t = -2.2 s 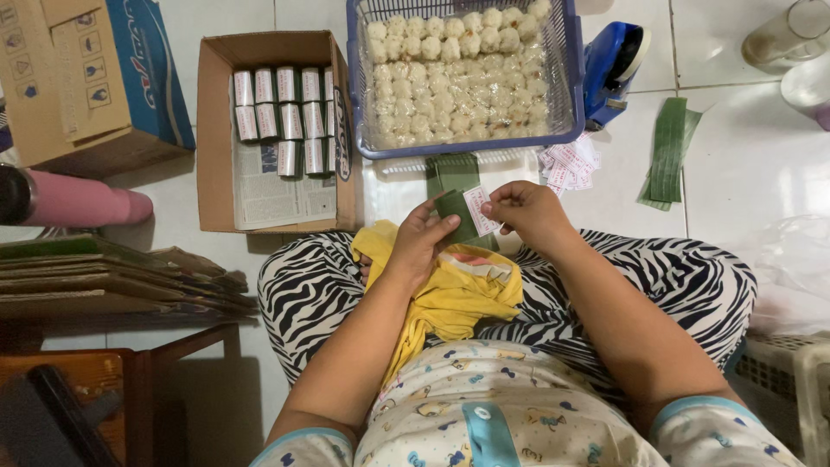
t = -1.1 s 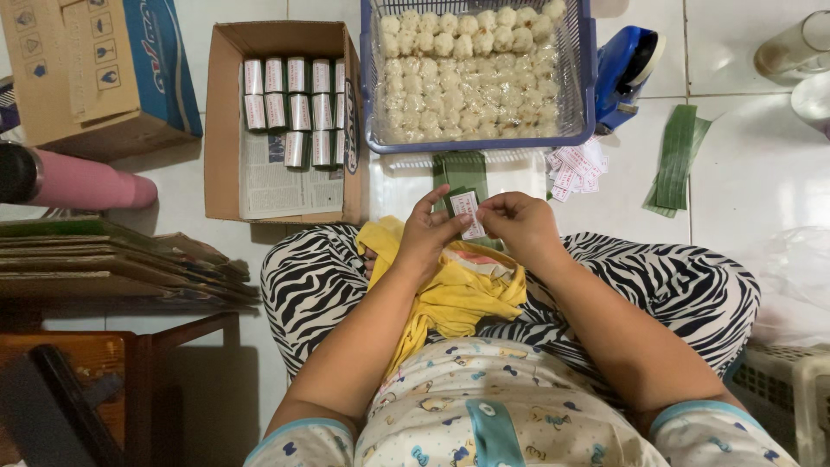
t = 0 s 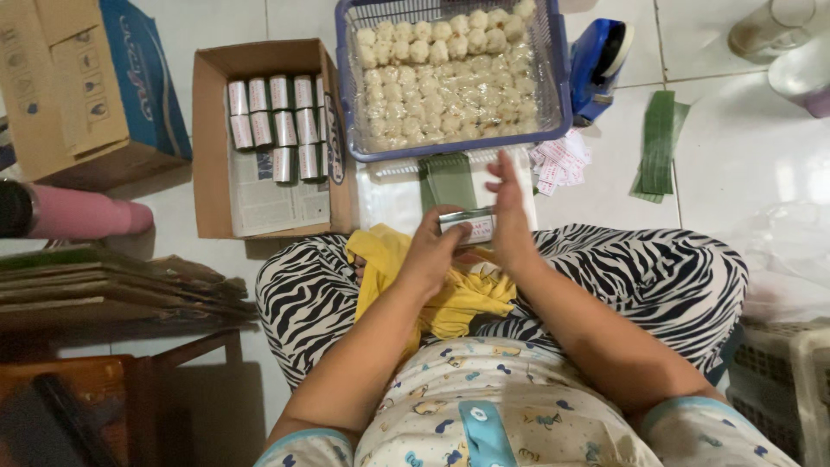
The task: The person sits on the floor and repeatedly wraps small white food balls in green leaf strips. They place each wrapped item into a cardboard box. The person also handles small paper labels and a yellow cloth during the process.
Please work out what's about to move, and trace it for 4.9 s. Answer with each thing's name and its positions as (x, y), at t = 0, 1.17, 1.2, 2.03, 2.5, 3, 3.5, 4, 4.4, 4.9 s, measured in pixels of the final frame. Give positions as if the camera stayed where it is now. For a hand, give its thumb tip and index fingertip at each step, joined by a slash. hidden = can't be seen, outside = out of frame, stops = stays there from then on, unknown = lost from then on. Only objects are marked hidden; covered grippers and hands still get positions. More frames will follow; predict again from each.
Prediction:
green leaf-wrapped packet: (466, 226) (465, 235) (461, 237) (465, 232) (471, 224) (467, 217) (463, 205) (455, 198) (465, 207) (464, 221)
left hand: (464, 228)/(461, 215) (451, 224)/(453, 219) (451, 224)/(453, 219) (462, 248)/(455, 221) (466, 240)/(455, 197) (462, 236)/(445, 190) (457, 223)/(440, 177) (453, 211)/(431, 172) (464, 220)/(456, 191) (466, 233)/(458, 211)
right hand: (506, 189)/(503, 152) (470, 258)/(482, 228) (467, 267)/(471, 243) (475, 243)/(475, 215) (556, 133)/(555, 107) (607, 84)/(601, 88) (602, 102)/(601, 101) (624, 89)/(636, 86) (478, 216)/(499, 154) (500, 217)/(513, 175)

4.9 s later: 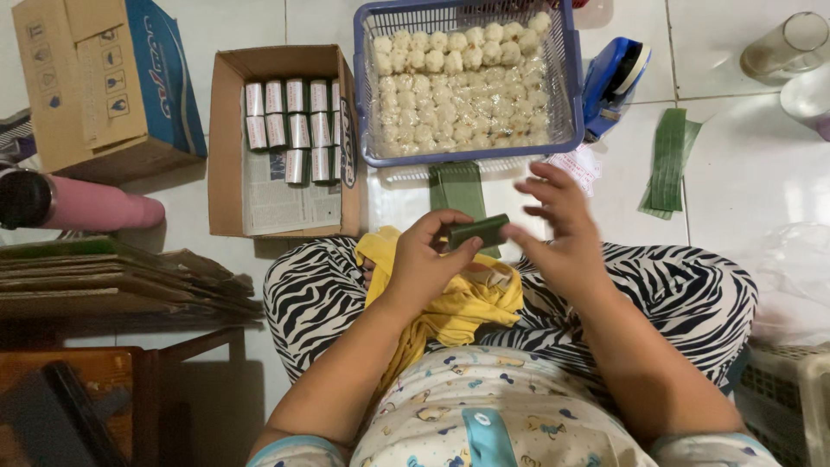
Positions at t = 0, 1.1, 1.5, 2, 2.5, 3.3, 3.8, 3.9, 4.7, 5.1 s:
green leaf-wrapped packet: (477, 232) (466, 251) (477, 246) (447, 233) (269, 166) (278, 159) stops
small printed paper label: hidden hidden (477, 243) (446, 230) (268, 164) (278, 159) stops
translucent plastic sheet: (506, 192) (506, 192) (506, 192) (506, 192) (506, 192) (506, 192) (506, 192) (506, 192) (524, 11) (525, 19)
left hand: (476, 244)/(469, 222) (465, 256)/(461, 236) (468, 270)/(459, 225) (446, 265)/(447, 209) (280, 169)/(241, 158) (297, 150)/(257, 140) (455, 281)/(445, 249) (443, 278)/(426, 251) (450, 200)/(439, 153) (453, 197)/(443, 154)
right hand: (511, 229)/(526, 189) (475, 257)/(472, 235) (493, 265)/(482, 233) (466, 264)/(466, 198) (472, 226)/(474, 194) (513, 202)/(546, 193) (528, 193)/(534, 198) (530, 191)/(535, 195) (519, 56)/(523, 42) (517, 39)/(522, 52)

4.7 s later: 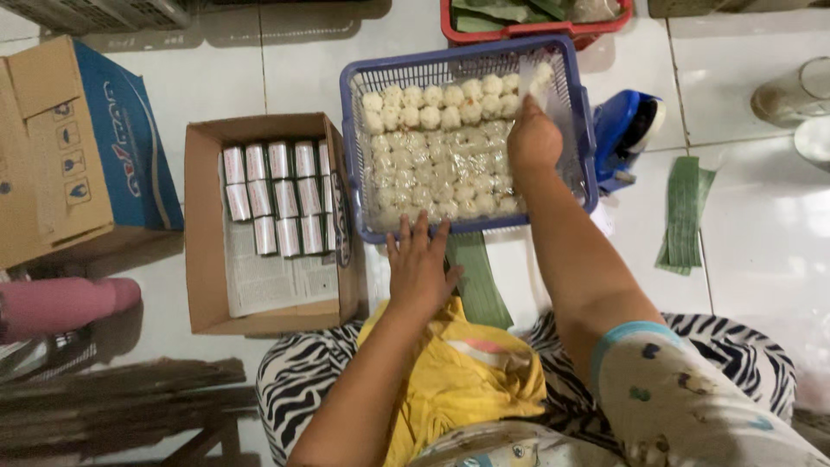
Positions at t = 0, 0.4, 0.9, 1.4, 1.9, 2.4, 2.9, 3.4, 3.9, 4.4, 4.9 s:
translucent plastic sheet: (534, 80) (530, 80) (503, 120) (506, 123) (484, 266) (510, 393) (509, 439) outside outside outside outside
white rice ball: hidden hidden hidden (517, 96) (490, 252) (488, 315) (476, 315) (514, 376) (502, 354) (517, 382) (516, 348)
left hand: (459, 271)/(444, 221) (461, 267)/(447, 221) (461, 266)/(447, 220) (459, 266)/(447, 221) (461, 257)/(452, 256) (458, 287)/(491, 267) (435, 288)/(471, 274) (470, 318)/(530, 323) (492, 344)/(510, 296) (502, 381)/(523, 325) (522, 351)/(523, 323)
right hand: (522, 107)/(525, 91) (517, 87)/(522, 97) (505, 76)/(502, 87) (510, 92)/(504, 95) (497, 262)/(475, 226) (489, 332)/(512, 233) (524, 379)/(510, 385) (524, 354)/(528, 341) (554, 375)/(557, 363) (552, 384)/(554, 373) (536, 339)/(532, 312)

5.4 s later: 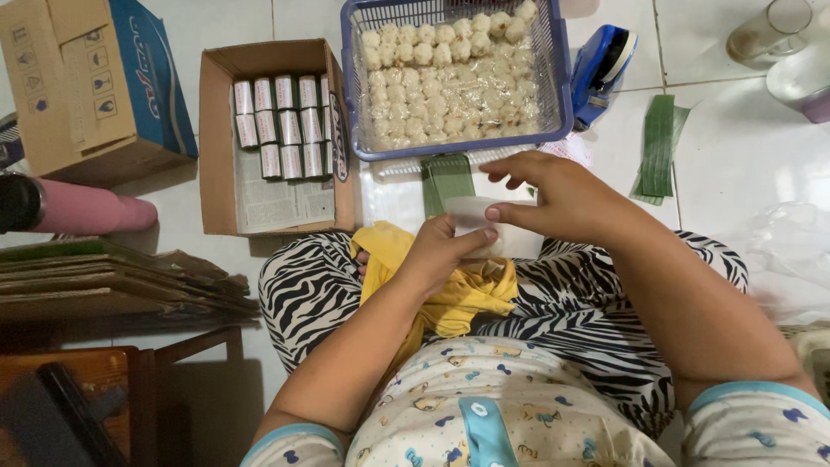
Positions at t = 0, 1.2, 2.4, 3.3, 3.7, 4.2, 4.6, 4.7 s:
translucent plastic sheet: (480, 226) (470, 224) (505, 193) (481, 204) (473, 207) (468, 213) (481, 211) (480, 208)
white rice ball: (482, 240) (461, 232) (505, 185) (480, 197) (470, 199) (468, 214) (482, 216) hidden
green leaf strip: (449, 184) (449, 184) (459, 200) (480, 205) (470, 210) (470, 223) (480, 210) (488, 215)
left hand: (487, 233)/(490, 224) (461, 218)/(474, 206) (453, 190)/(429, 183) (446, 184)/(473, 190) (476, 209)/(473, 190) (465, 208)/(476, 193) (481, 226)/(487, 208) (481, 226)/(490, 210)
right hand: (494, 214)/(487, 175) (493, 244)/(478, 222) (516, 186)/(511, 182) (491, 205)/(486, 193) (484, 211)/(485, 198) (496, 233)/(452, 239) (482, 254)/(483, 230) (484, 249)/(490, 220)

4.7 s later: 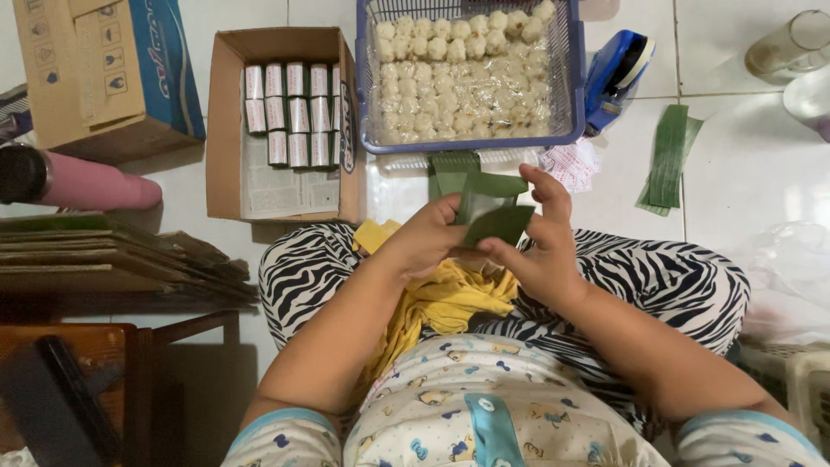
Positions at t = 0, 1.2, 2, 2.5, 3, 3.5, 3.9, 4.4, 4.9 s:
green leaf strip: (493, 215) (490, 222) (473, 221) (476, 204) (494, 195) (496, 191) (483, 203) stops
clear plastic wrapper: hidden hidden hidden (392, 182) (392, 182) (397, 197) (430, 197) (484, 210) (481, 206)
left hand: (485, 226)/(495, 211) (483, 227)/(488, 218) (454, 213)/(470, 200) (472, 221)/(469, 198) (455, 196)/(460, 188) (404, 182)/(388, 185) (423, 182)/(427, 167) (480, 205)/(466, 186) (472, 205)/(469, 193)
right hand: (486, 250)/(494, 221) (504, 219)/(504, 191) (492, 251)/(478, 218) (485, 222)/(483, 199) (510, 198)/(498, 192) (511, 194)/(504, 187) (495, 202)/(487, 199) (492, 209)/(487, 201) (492, 216)/(484, 209)

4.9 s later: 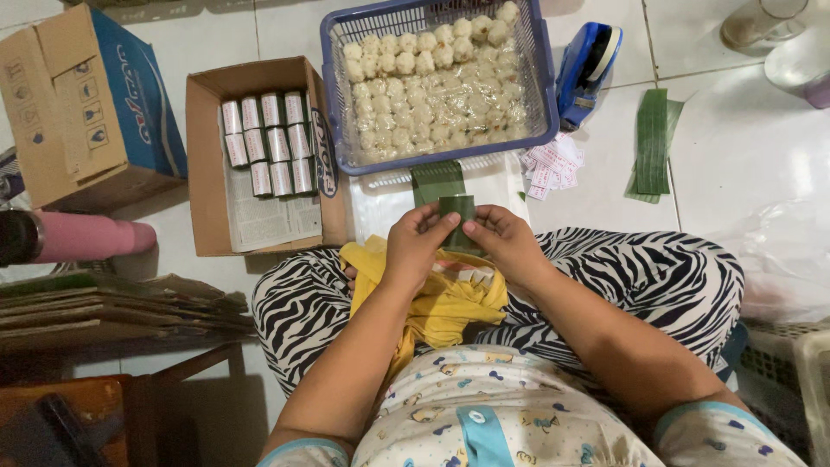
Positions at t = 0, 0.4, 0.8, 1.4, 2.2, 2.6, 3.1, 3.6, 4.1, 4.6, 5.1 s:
green leaf strip: (456, 215) (452, 221) (436, 223) (438, 220) (439, 220) (441, 219) (443, 223) (441, 222) stops
clear plastic wrapper: (456, 222) (450, 226) (451, 221) (448, 217) (439, 226) (440, 226) (438, 228) (434, 228) (433, 229) (430, 230) (427, 223)
small printed paper label: hidden hidden hidden (555, 159) (466, 212) (465, 213) (452, 223) (446, 224) (444, 225) (442, 225) (444, 236)
left hand: (452, 218)/(449, 205) (455, 233)/(458, 216) (435, 227)/(433, 209) (439, 227)/(435, 207) (438, 226)/(433, 201) (441, 227)/(427, 198) (445, 231)/(430, 197) (445, 230)/(425, 197) (446, 230)/(425, 198) (446, 230)/(424, 196) (445, 231)/(442, 212)
right hand: (473, 226)/(466, 219) (467, 226)/(460, 223) (544, 169)/(559, 164) (547, 156)/(563, 162) (472, 210)/(473, 209) (473, 212)/(478, 210) (457, 222)/(463, 221) (459, 223)/(462, 221) (456, 226)/(460, 223) (458, 230)/(463, 224) (460, 221)/(449, 196)

